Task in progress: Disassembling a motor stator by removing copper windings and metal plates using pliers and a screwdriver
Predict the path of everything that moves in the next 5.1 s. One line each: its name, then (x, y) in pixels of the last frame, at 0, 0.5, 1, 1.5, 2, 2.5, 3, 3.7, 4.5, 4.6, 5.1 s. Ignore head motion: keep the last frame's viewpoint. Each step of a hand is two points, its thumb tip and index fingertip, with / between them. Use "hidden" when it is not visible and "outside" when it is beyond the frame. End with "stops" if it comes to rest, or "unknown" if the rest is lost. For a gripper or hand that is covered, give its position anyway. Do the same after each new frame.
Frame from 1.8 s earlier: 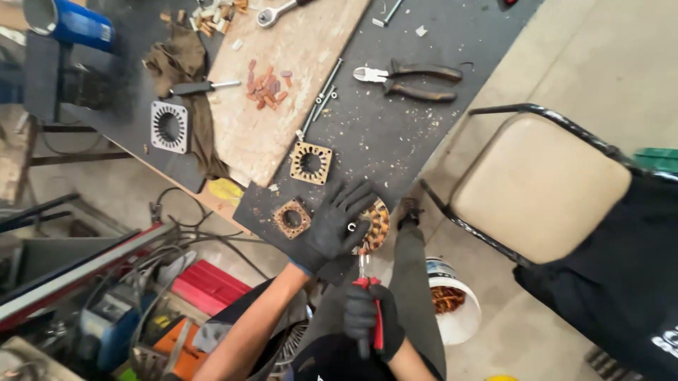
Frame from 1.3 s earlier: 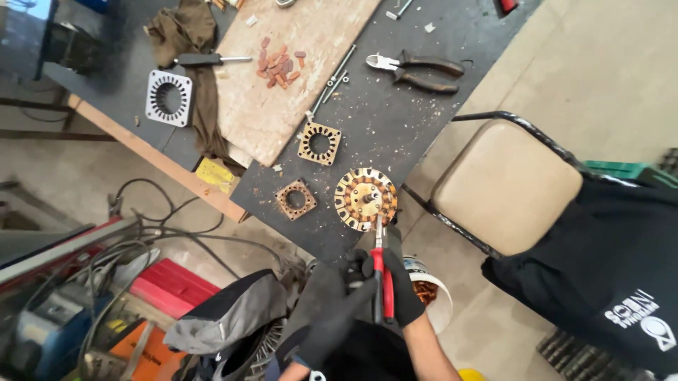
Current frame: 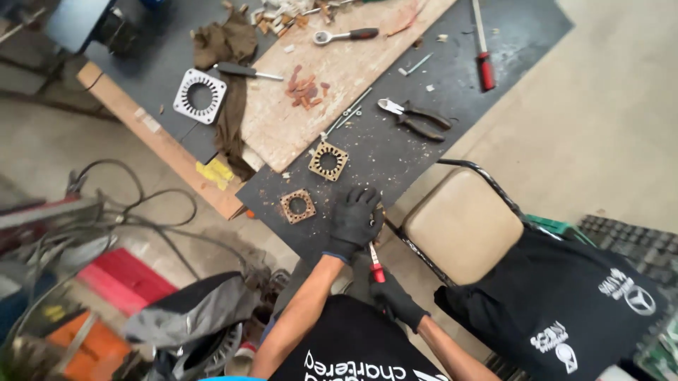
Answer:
round stator with copper windings: (362, 217) (372, 217) (381, 211) (387, 211) (371, 229) (365, 228) (368, 209) (360, 203) (357, 221) (358, 224) (351, 216)
red-handled pliers: (377, 272) (374, 273) (380, 269) (370, 270) (363, 276) (370, 276) (377, 259) (373, 255) (382, 344) (381, 354) (386, 370)
left hand: (381, 214)/(381, 199) (383, 206)/(388, 195) (391, 206)/(395, 197) (390, 211)/(400, 205) (379, 224)/(386, 207) (366, 228)/(382, 201) (363, 211)/(373, 192) (359, 211)/(370, 185) (353, 212)/(364, 193) (353, 215)/(366, 195) (361, 193)/(362, 183)
right hand: (370, 293)/(372, 284) (372, 297)/(380, 292) (380, 295)/(381, 282) (378, 293)/(368, 283) (359, 286)/(356, 282) (365, 292)/(368, 285) (394, 268)/(371, 265) (372, 259)/(374, 250) (367, 350)/(378, 349) (368, 356)/(372, 356) (379, 367)/(374, 372)

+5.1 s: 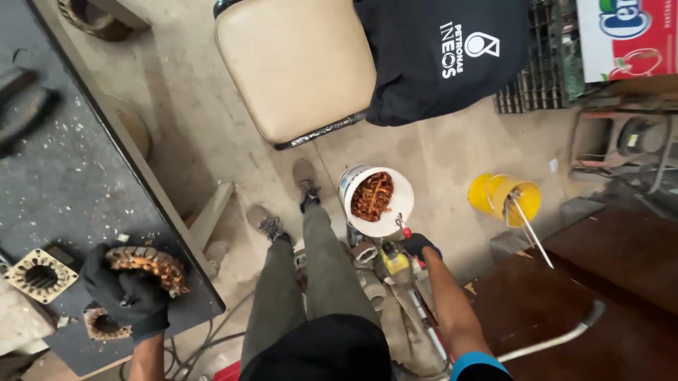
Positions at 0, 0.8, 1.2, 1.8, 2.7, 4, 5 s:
round stator with copper windings: (145, 273) (141, 255) (138, 252) (131, 249) (137, 259) (140, 256) (152, 249)
red-handled pliers: (408, 234) (331, 232) (244, 278) (197, 284) (222, 294) (337, 240) (402, 244)
left hand: (116, 249)/(100, 243) (127, 255)/(89, 232) (121, 250)/(86, 229) (115, 253)/(82, 229) (136, 254)/(99, 222) (123, 252)/(118, 235) (133, 261)/(138, 266)
right hand: (399, 242)/(404, 245) (343, 256)/(333, 243) (264, 298)/(244, 282) (222, 310)/(197, 298) (236, 321)/(221, 310) (341, 261)/(343, 244) (400, 261)/(402, 243)

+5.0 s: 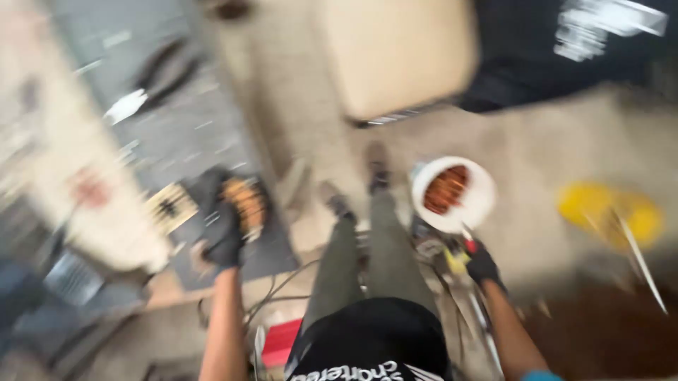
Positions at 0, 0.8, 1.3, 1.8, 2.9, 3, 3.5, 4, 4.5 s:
round stator with copper windings: (237, 208) (240, 206) (241, 206) (240, 208) (225, 216) (221, 219) (231, 221) (225, 239) (135, 340)
red-handled pliers: (469, 246) (304, 253) (294, 247) (309, 262) (379, 231) (392, 234) (393, 197) (286, 180) (150, 130)
left hand: (222, 216)/(225, 221) (237, 202)/(216, 170) (244, 201)/(218, 167) (244, 205)/(217, 170) (214, 210)/(200, 180) (205, 213)/(194, 184) (216, 219)/(193, 204) (198, 248)/(201, 218) (104, 349)/(83, 337)
right hand: (464, 263)/(468, 244) (330, 280)/(308, 265) (313, 268)/(296, 259) (332, 282)/(323, 277) (384, 253)/(373, 244) (401, 256)/(394, 251) (390, 214)/(398, 222) (298, 202)/(312, 200) (179, 146)/(147, 124)

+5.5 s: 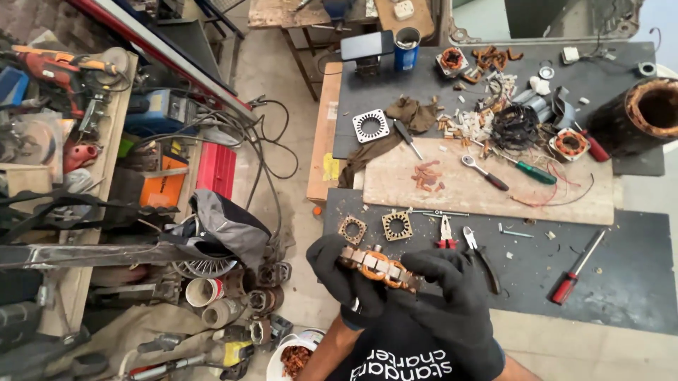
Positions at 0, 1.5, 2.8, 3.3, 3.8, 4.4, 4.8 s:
round stator with copper windings: (378, 270) (360, 259) (397, 263) (405, 269) (412, 270) (385, 251) (378, 247)
left hand: (358, 265)/(345, 241) (337, 258)/(326, 228) (371, 266)/(383, 236) (374, 272)/(390, 244) (382, 270)/(392, 240) (385, 245)/(397, 221) (379, 245)/(389, 230)
right hand: (396, 291)/(409, 259) (391, 283)/(394, 254) (404, 278)/(411, 254) (403, 280)/(417, 256) (406, 277)/(415, 254) (479, 256)/(482, 257) (447, 265)/(456, 261)

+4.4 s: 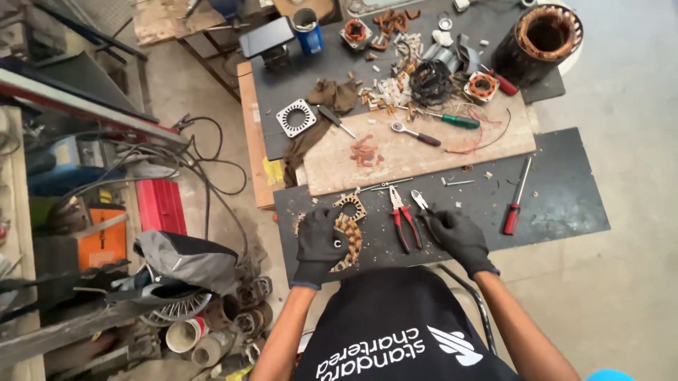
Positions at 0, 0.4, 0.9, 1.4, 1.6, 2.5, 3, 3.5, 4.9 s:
round stator with copper windings: (339, 242) (336, 239) (330, 248) (329, 247) (329, 245) (323, 246) stops
black-handled diagonal cutters: (429, 215) (429, 215) (429, 215) (425, 210) (425, 213) (362, 250) (345, 255) (348, 258) (318, 261)
left hand: (337, 237)/(342, 209) (337, 236)/(341, 219) (334, 260)/(329, 221) (343, 247)/(323, 219) (342, 249)/(324, 221) (327, 237)/(309, 221) (324, 236)/(305, 221) stops
right hand: (427, 218)/(431, 218) (403, 235)/(411, 229) (408, 217)/(415, 211) (419, 223)/(429, 215) (422, 224)/(431, 220) (380, 264)/(373, 252) (372, 270)/(364, 257) (371, 272)/(375, 255) (362, 269)/(369, 255)

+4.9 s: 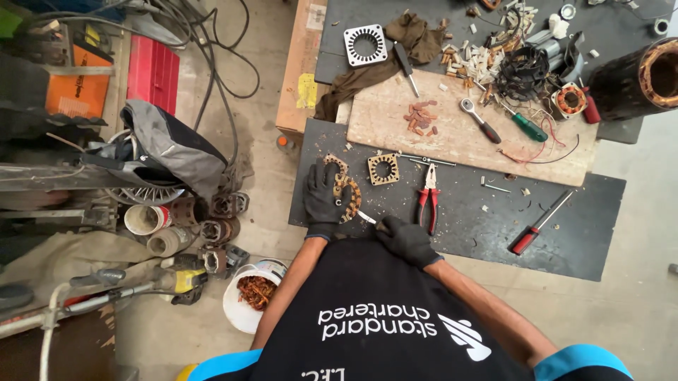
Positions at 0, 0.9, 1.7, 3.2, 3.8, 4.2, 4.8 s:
black-handled diagonal cutters: (379, 225) (420, 241) (420, 241) (420, 241) (420, 241) (420, 241) (441, 203)
square brass-coloured stator core: (382, 168) (382, 170) (370, 176) (368, 175) (371, 162) stops
left hand: (348, 186)/(334, 164) (348, 186)/(333, 164) (348, 188)/(332, 166) (348, 185)/(327, 167) (351, 185)/(331, 166) (346, 186)/(334, 164) (350, 184)/(346, 158)
right hand: (376, 235)/(385, 223) (379, 184)/(383, 149) (370, 193)/(370, 163) (368, 192)/(371, 156) (397, 213)/(410, 186) (404, 220)/(426, 197) (405, 227)/(425, 200)

